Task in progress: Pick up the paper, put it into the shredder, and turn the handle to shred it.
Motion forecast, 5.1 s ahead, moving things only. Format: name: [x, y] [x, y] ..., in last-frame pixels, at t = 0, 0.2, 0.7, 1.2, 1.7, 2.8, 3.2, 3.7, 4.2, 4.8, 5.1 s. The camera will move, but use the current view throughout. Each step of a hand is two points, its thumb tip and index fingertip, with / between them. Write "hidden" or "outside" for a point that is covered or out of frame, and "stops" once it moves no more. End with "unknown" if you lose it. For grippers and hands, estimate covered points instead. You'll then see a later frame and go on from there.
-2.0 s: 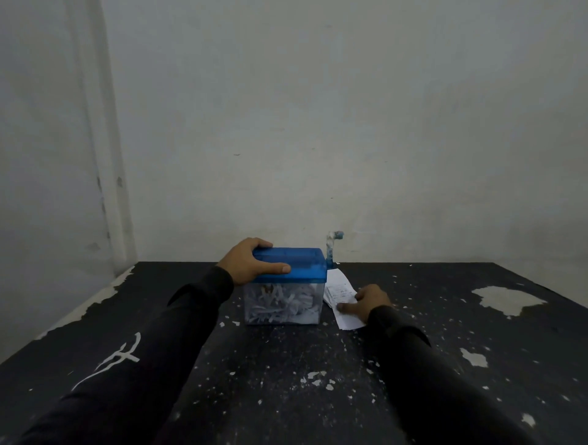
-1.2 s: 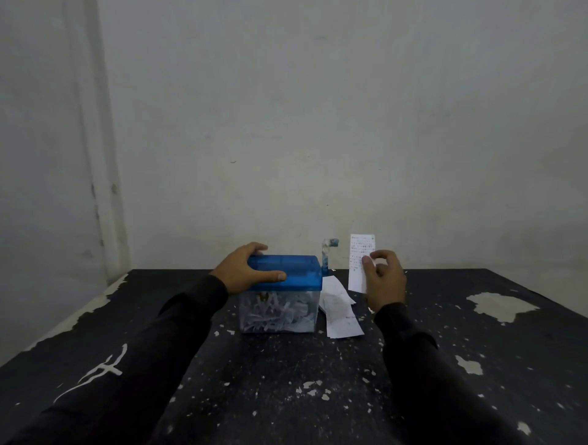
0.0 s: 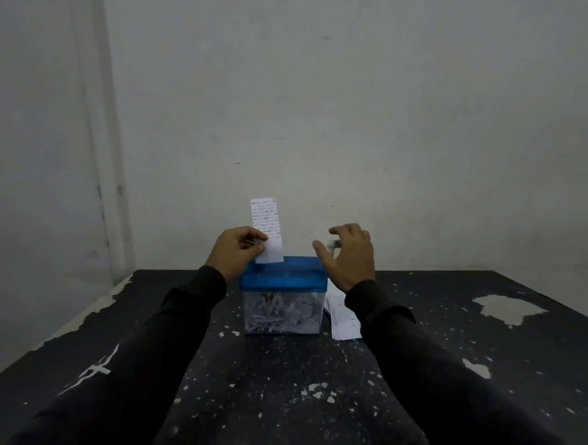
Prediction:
paper slip with dense writing: [267, 229] [271, 233] [273, 236] [272, 253] [272, 253] [272, 253] [272, 253] [272, 253] hidden hidden hidden
shredder crank handle: [332, 248] [330, 254] [331, 255] [333, 257] [334, 258] [336, 266] [330, 261] [333, 292] [334, 261] [332, 268] [332, 262]
left hand: [262, 247]/[264, 242] [264, 251]/[267, 247] [265, 256]/[266, 249] [289, 259]/[266, 270] [294, 266]/[280, 262] [293, 267]/[279, 270] [292, 267]/[273, 262] [294, 267]/[280, 269] [291, 267]/[275, 256] stops
right hand: [316, 243]/[330, 235] [300, 265]/[330, 241] [295, 270]/[327, 256] [294, 271]/[326, 292] [341, 244]/[342, 250] [349, 262]/[337, 275] [330, 243]/[334, 248] [340, 289]/[340, 310] [341, 237]/[332, 259] [335, 252]/[345, 272] [344, 295]/[360, 311]

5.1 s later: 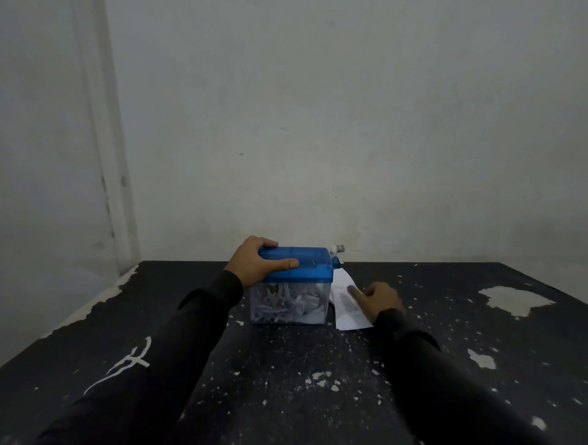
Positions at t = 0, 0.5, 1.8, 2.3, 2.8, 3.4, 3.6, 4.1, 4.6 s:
faintly printed paper slip: [348, 306] [362, 297] [293, 223] [285, 218] [283, 220] [285, 222] [285, 221] [279, 223] [284, 238]
left hand: [297, 261]/[279, 246] [296, 260]/[277, 245] [286, 225]/[291, 223] [276, 226]/[277, 226] [276, 239]/[275, 241] [276, 244]/[273, 252] [276, 243]/[275, 252] [274, 249]/[269, 256] [293, 253]/[276, 248]
right hand: [348, 286]/[364, 302] [357, 297]/[368, 297] [302, 221]/[300, 214] [296, 219]/[297, 217] [288, 232]/[291, 225] [299, 268]/[329, 260] [298, 267]/[328, 261] [298, 268]/[326, 259] [299, 267]/[326, 267]

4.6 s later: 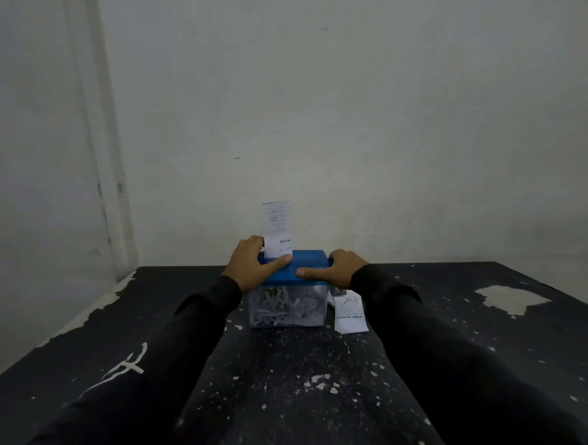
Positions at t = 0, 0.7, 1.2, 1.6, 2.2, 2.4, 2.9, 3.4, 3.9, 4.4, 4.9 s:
paper slip marked with X: [349, 311] [349, 311] [349, 311] [349, 311] [349, 311] [349, 311] [349, 311] [349, 311] [349, 311] [353, 306] [367, 272]
shredder crank handle: hidden [334, 267] [331, 256] [335, 282] [333, 256] [333, 266] [339, 266] [334, 262] [335, 284] stops
left hand: [290, 256]/[274, 252] [293, 264]/[283, 251] [295, 266]/[282, 251] [296, 266]/[284, 254] [296, 267]/[275, 263] [295, 267]/[281, 268] [293, 266]/[277, 251] stops
right hand: [296, 270]/[323, 270] [333, 259]/[339, 263] [326, 228]/[335, 245] [339, 276]/[338, 302] [328, 231]/[336, 239] [333, 261]/[336, 276] [348, 259]/[343, 275] [331, 250]/[334, 259] [340, 297]/[358, 302] [355, 299]/[360, 305] [375, 260]/[372, 271]

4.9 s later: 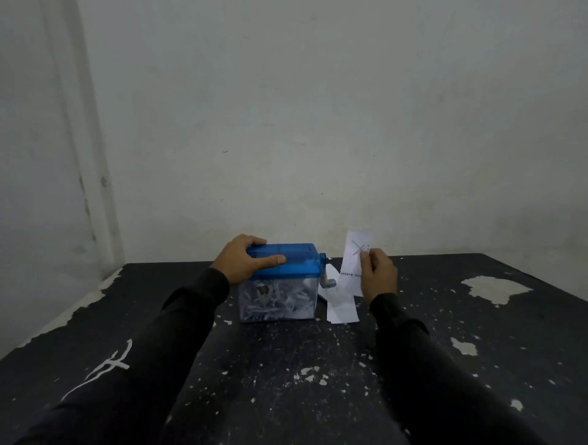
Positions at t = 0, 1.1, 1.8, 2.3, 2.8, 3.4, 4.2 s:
paper slip marked with X: [355, 262] [251, 216] [252, 218] [248, 235] stops
shredder crank handle: [324, 276] [324, 276] [326, 264] [328, 260] [324, 245] [328, 274] [327, 264]
left hand: [283, 258]/[267, 244] [262, 237]/[260, 228] [259, 243]/[259, 249] [284, 258]/[269, 239] [284, 257]/[269, 240] [283, 258]/[267, 246] [282, 258]/[262, 252]
right hand: [365, 252]/[362, 263] [302, 239]/[308, 231] [305, 258]/[316, 251] [307, 256]/[326, 254] [327, 229]/[328, 233] [336, 276]/[340, 296] [329, 261]/[327, 275]

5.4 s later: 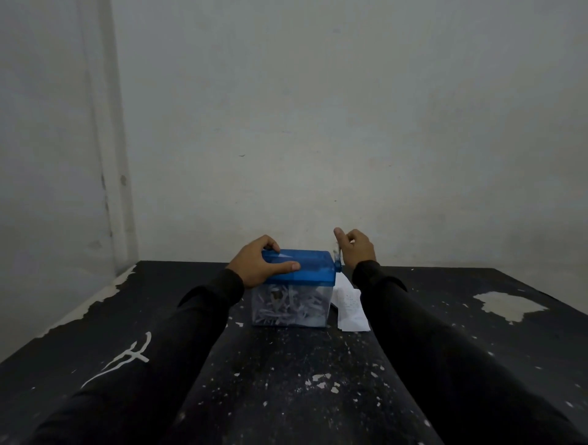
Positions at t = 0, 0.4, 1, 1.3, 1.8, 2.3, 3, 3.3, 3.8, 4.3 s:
paper slip with light handwriting: [351, 310] [351, 310] [353, 308] [364, 302] [375, 293] [366, 259] [296, 224] [288, 225] [283, 228] [282, 228]
shredder crank handle: [337, 256] [339, 276] [340, 288] [340, 288] [340, 288] [340, 288] [340, 288] [340, 288] [339, 286] hidden
left hand: [296, 264]/[277, 256] [296, 264]/[278, 255] [297, 264]/[279, 255] [297, 264]/[279, 256] [297, 265]/[279, 256] [298, 264]/[282, 249] [277, 238]/[278, 228] [272, 245]/[272, 241] [269, 246]/[268, 251] [286, 252]/[279, 248]
right hand: [337, 229]/[344, 247] [338, 270]/[343, 293] [340, 311]/[363, 311] [358, 307]/[371, 298] [368, 293]/[380, 293] [366, 255]/[371, 259] [301, 243]/[297, 225] [296, 244]/[295, 216] [320, 269]/[325, 253] [320, 262]/[327, 248]

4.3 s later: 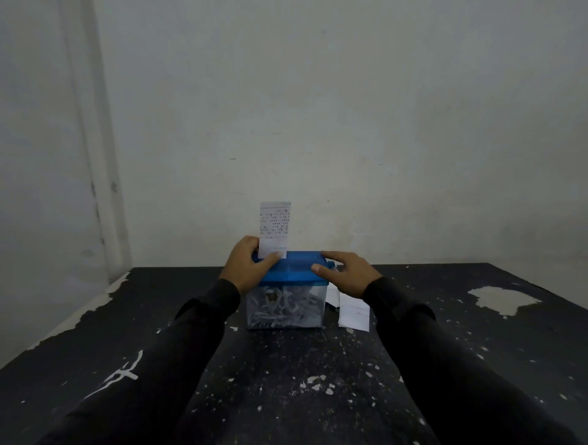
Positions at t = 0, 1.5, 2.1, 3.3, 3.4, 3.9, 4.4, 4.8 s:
paper slip with light handwriting: [274, 230] [276, 248] [276, 248] hidden hidden hidden hidden hidden
shredder crank handle: hidden [337, 260] [335, 277] [334, 278] [334, 284] stops
left hand: [279, 254]/[271, 250] [291, 261]/[276, 248] [290, 270]/[276, 256] stops
right hand: [312, 263]/[320, 249] [348, 252]/[337, 271] [337, 273]/[335, 287] [338, 275]/[338, 290] [340, 283]/[339, 302] [354, 286]/[356, 297] [351, 314]/[366, 306] [353, 307]/[366, 304]

